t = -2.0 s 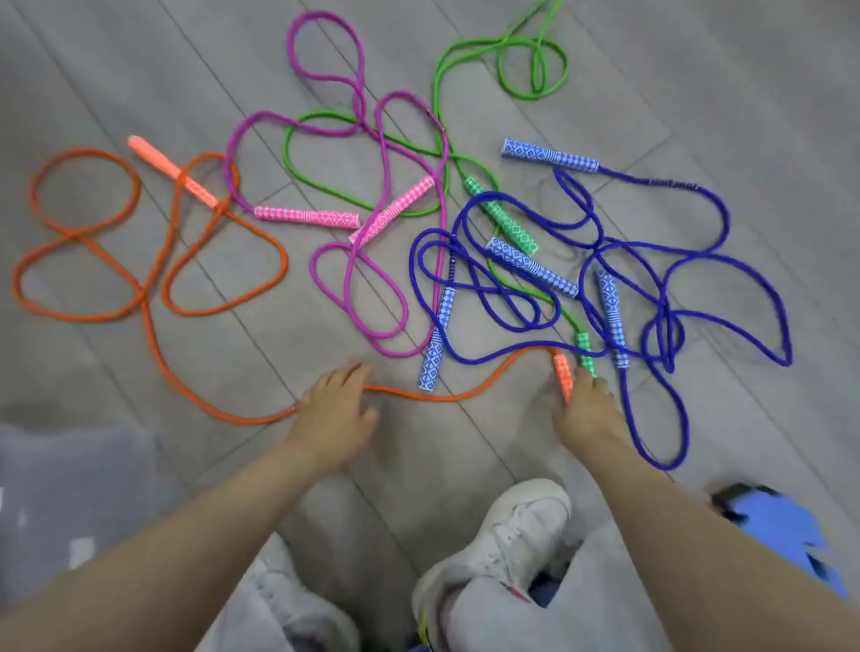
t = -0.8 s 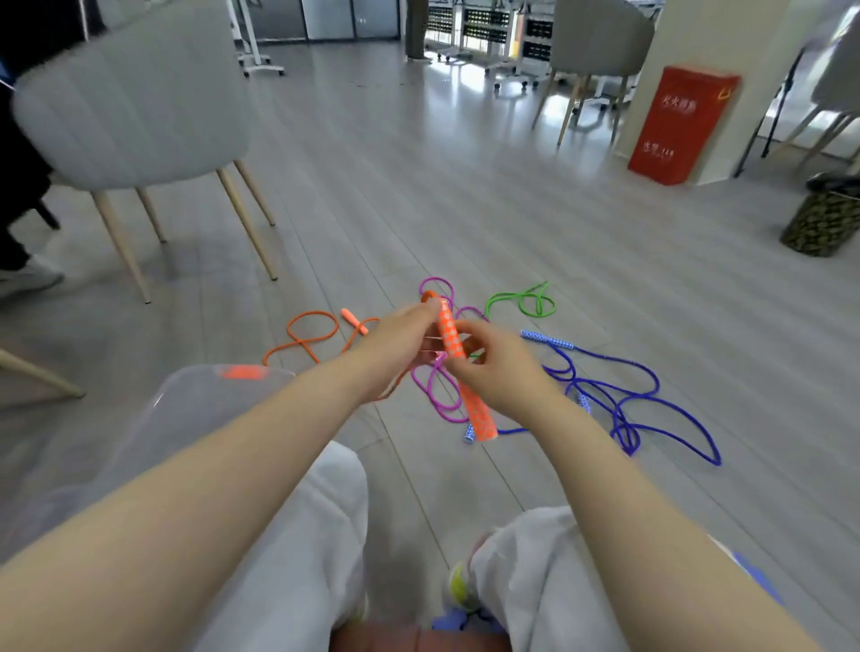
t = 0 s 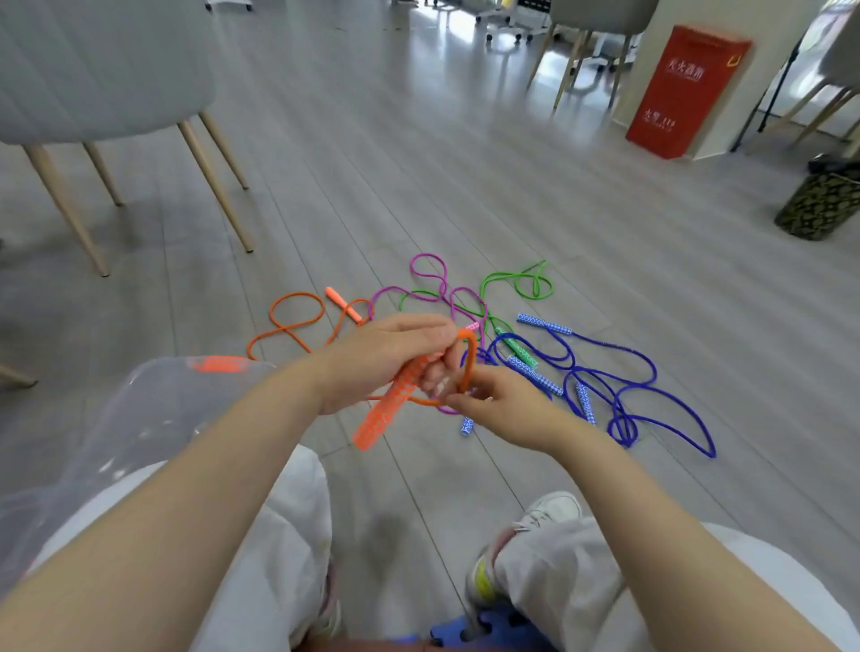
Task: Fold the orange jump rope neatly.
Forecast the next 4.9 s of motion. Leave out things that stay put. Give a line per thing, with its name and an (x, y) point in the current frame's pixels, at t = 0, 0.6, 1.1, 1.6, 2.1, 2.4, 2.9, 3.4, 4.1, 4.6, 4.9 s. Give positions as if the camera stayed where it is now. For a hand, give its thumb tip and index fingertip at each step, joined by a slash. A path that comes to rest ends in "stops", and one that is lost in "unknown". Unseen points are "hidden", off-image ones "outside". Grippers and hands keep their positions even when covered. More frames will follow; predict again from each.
orange jump rope: (410, 376) (374, 345) (436, 362) (430, 350) (313, 326) (381, 364) (424, 394) (313, 320) (425, 345) (397, 334) (286, 296)
left hand: (457, 331)/(454, 365) (383, 296)/(406, 308) (449, 331)/(472, 343) (452, 319)/(471, 339) (250, 257)/(255, 252) (372, 296)/(391, 307) (451, 351)/(455, 370) (273, 258)/(284, 264) (447, 330)/(448, 337) (404, 298)/(414, 314) (276, 260)/(279, 263)
right hand: (447, 396)/(443, 397) (511, 322)/(505, 324) (458, 337)/(456, 338) (472, 319)/(419, 345) (527, 342)/(526, 361) (490, 328)/(482, 338) (459, 348)/(466, 345) (549, 310)/(549, 325) (446, 362)/(460, 363) (447, 374)/(444, 355) (507, 357)/(502, 364)

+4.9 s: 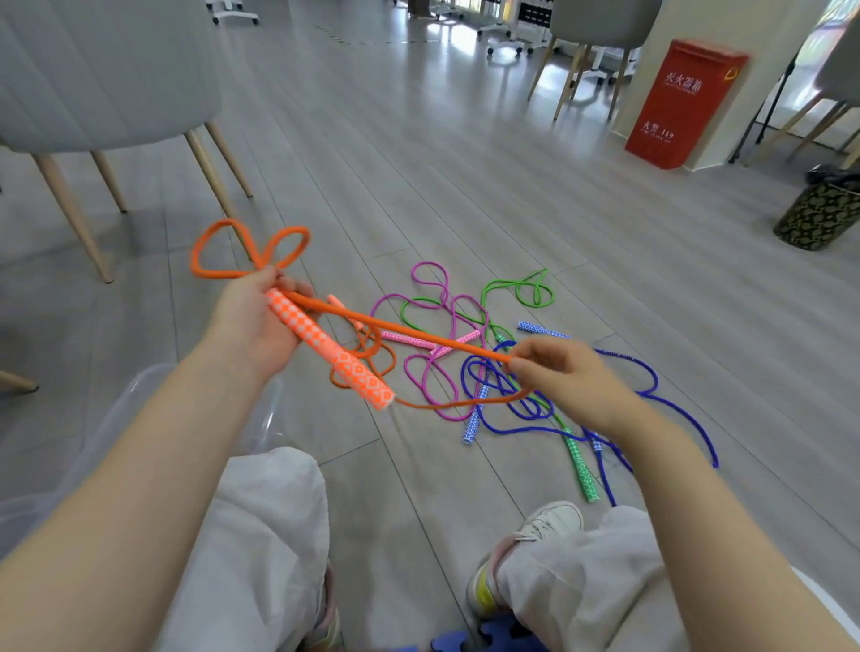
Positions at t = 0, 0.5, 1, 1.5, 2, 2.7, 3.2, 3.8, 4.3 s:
orange jump rope: (289, 302) (408, 348) (429, 381) (363, 320) (440, 358) (433, 341) (423, 349) (446, 359) (400, 335)
left hand: (280, 267)/(284, 270) (420, 337)/(435, 337) (452, 359)/(460, 373) (374, 322)/(382, 321) (456, 350)/(478, 345) (445, 329)/(464, 343) (437, 339)/(456, 344) (467, 346)/(488, 356) (409, 313)/(424, 321)
right hand: (509, 364)/(503, 371) (465, 347)/(455, 352) (464, 353)/(477, 348) (542, 316)/(532, 323) (479, 325)/(470, 315) (461, 396)/(441, 391) (476, 346)/(453, 362) (479, 343)/(475, 363) (469, 368)/(478, 373)

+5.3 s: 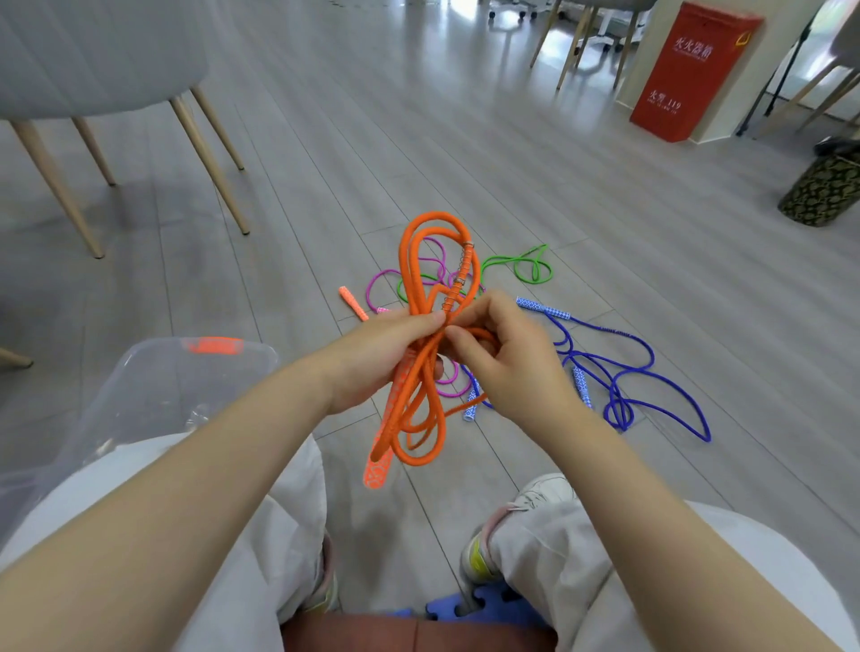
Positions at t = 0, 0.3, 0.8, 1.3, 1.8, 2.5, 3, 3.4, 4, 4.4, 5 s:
orange jump rope: (430, 339) (428, 350) (335, 289) (406, 322) (433, 338) (396, 307) (251, 266) (364, 298) (429, 355) (419, 351) (357, 294)
left hand: (447, 312)/(462, 335) (453, 342)/(460, 352) (343, 252)/(358, 254) (422, 316)/(434, 305) (450, 369)/(488, 322) (411, 291)/(420, 286) (261, 252)/(251, 226) (378, 296)/(386, 285) (453, 363)/(462, 359) (449, 359)/(457, 351) (377, 289)/(379, 290)
right hand: (449, 329)/(457, 328) (451, 328)/(475, 328) (541, 308)/(537, 309) (461, 314)/(461, 306) (440, 334)/(446, 321) (464, 405)/(429, 390) (516, 358)/(518, 371) (474, 325)/(461, 330) (451, 342)/(460, 335) (454, 339)/(457, 329) (517, 360)/(521, 385)

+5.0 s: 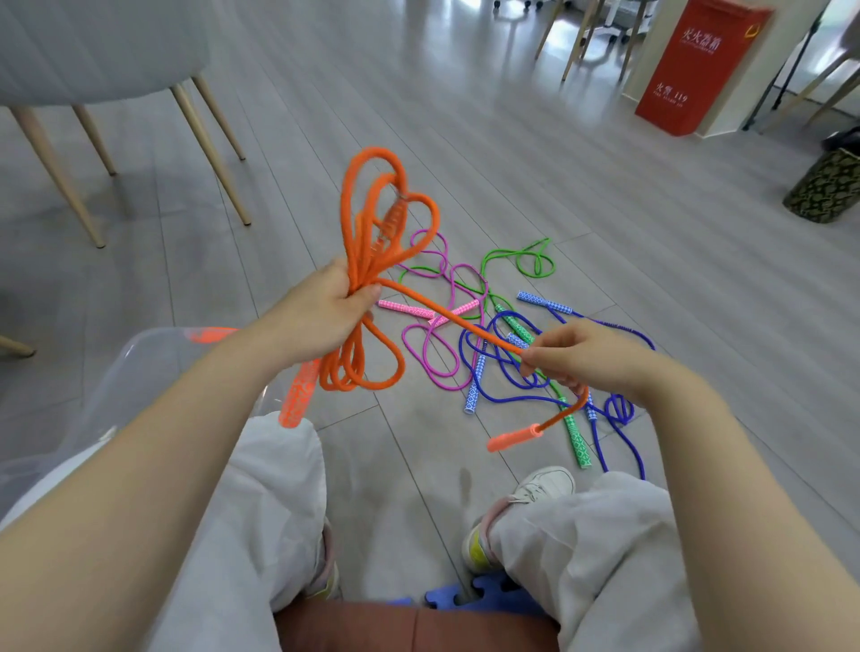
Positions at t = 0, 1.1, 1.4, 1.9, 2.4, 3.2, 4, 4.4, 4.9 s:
orange jump rope: (360, 285) (415, 312) (468, 452) (402, 316) (440, 425) (417, 322) (414, 377) (426, 408) (403, 334)
left hand: (380, 280)/(383, 281) (440, 313)/(428, 329) (479, 454)/(473, 444) (404, 322)/(400, 316) (441, 426)/(437, 428) (407, 324)/(402, 317) (413, 377)/(408, 383) (411, 388)/(416, 383) (401, 337)/(395, 352)
right hand: (521, 352)/(524, 378) (565, 352)/(568, 365) (504, 325)/(517, 348) (439, 402)/(423, 424) (441, 395)/(456, 406) (435, 332)/(426, 349) (426, 399)/(425, 406) (422, 361)/(435, 375) (410, 359)/(409, 375)

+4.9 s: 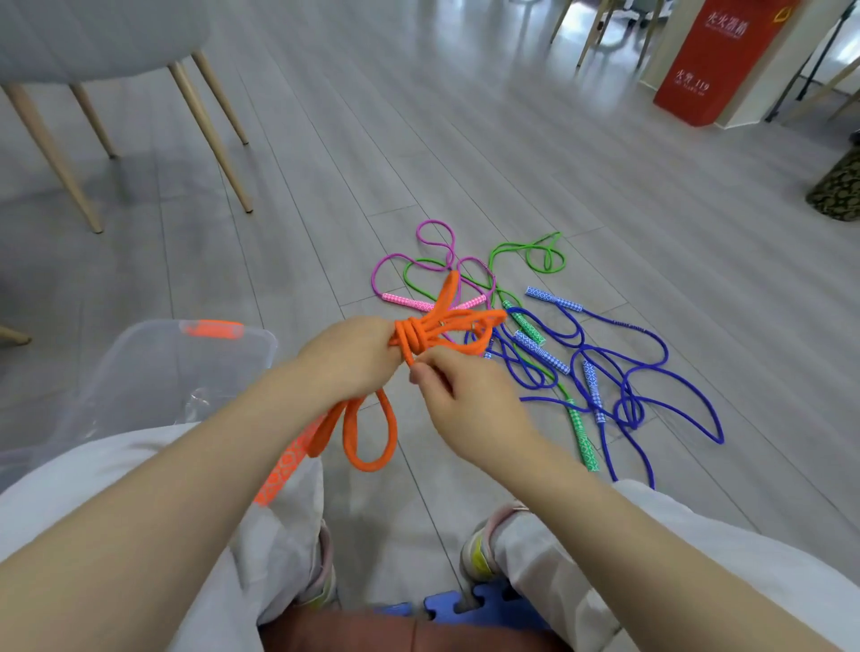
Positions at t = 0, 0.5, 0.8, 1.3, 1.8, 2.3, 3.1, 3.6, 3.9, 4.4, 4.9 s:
orange jump rope: (407, 339) (402, 374) (429, 446) (457, 368) (444, 374) (444, 374) (454, 364) (458, 368) (463, 368) stops
left hand: (404, 342)/(398, 357) (404, 381)/(401, 393) (414, 432)/(432, 416) (412, 389)/(426, 352) (441, 386)/(422, 363) (423, 400)/(446, 370) (450, 395)/(450, 400) (444, 416)/(460, 404) (450, 410)/(457, 412) (463, 411)/(468, 411) (463, 402)/(472, 408)
right hand: (414, 368)/(413, 384) (424, 387)/(451, 377) (437, 425)/(443, 424) (448, 314)/(453, 310) (444, 321)/(449, 315) (447, 314)/(458, 310) (455, 301)/(466, 298) (462, 298)/(470, 293) stops

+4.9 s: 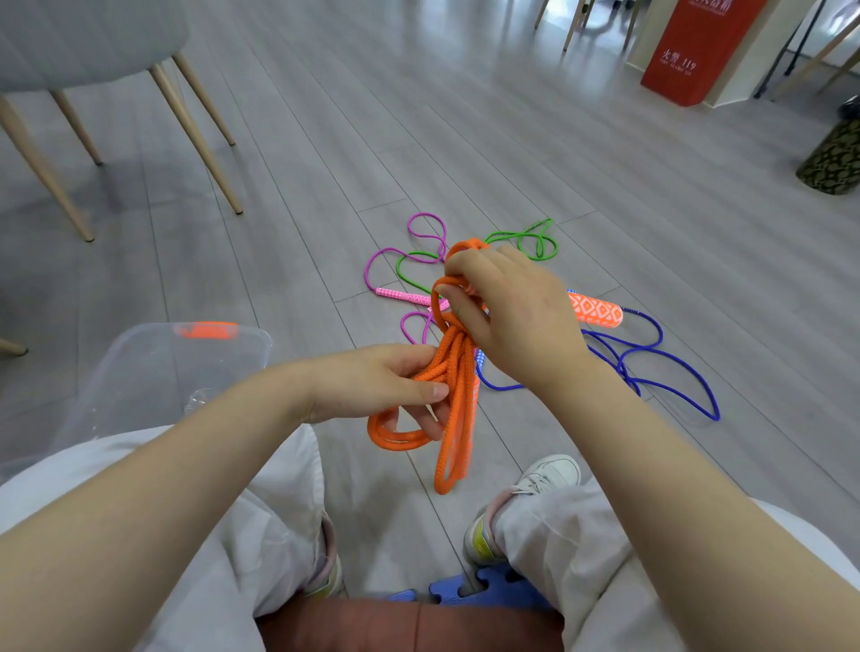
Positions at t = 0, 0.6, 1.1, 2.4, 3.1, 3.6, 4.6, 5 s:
orange jump rope: (454, 350) (451, 345) (417, 299) (367, 233) (371, 231) (363, 233) (398, 236) (399, 230)
left hand: (451, 385)/(460, 392) (454, 400)/(449, 392) (435, 333)/(442, 336) (380, 253)/(390, 265) (351, 307)/(404, 264) (376, 255)/(406, 246) (423, 282)/(433, 256) (420, 315)/(436, 251)
right hand: (445, 282)/(455, 277) (436, 290)/(446, 284) (436, 321)/(441, 323) (448, 342)/(447, 365) (455, 324)/(472, 352) (466, 313)/(470, 318) (469, 346)/(450, 331) (462, 363)/(434, 343)

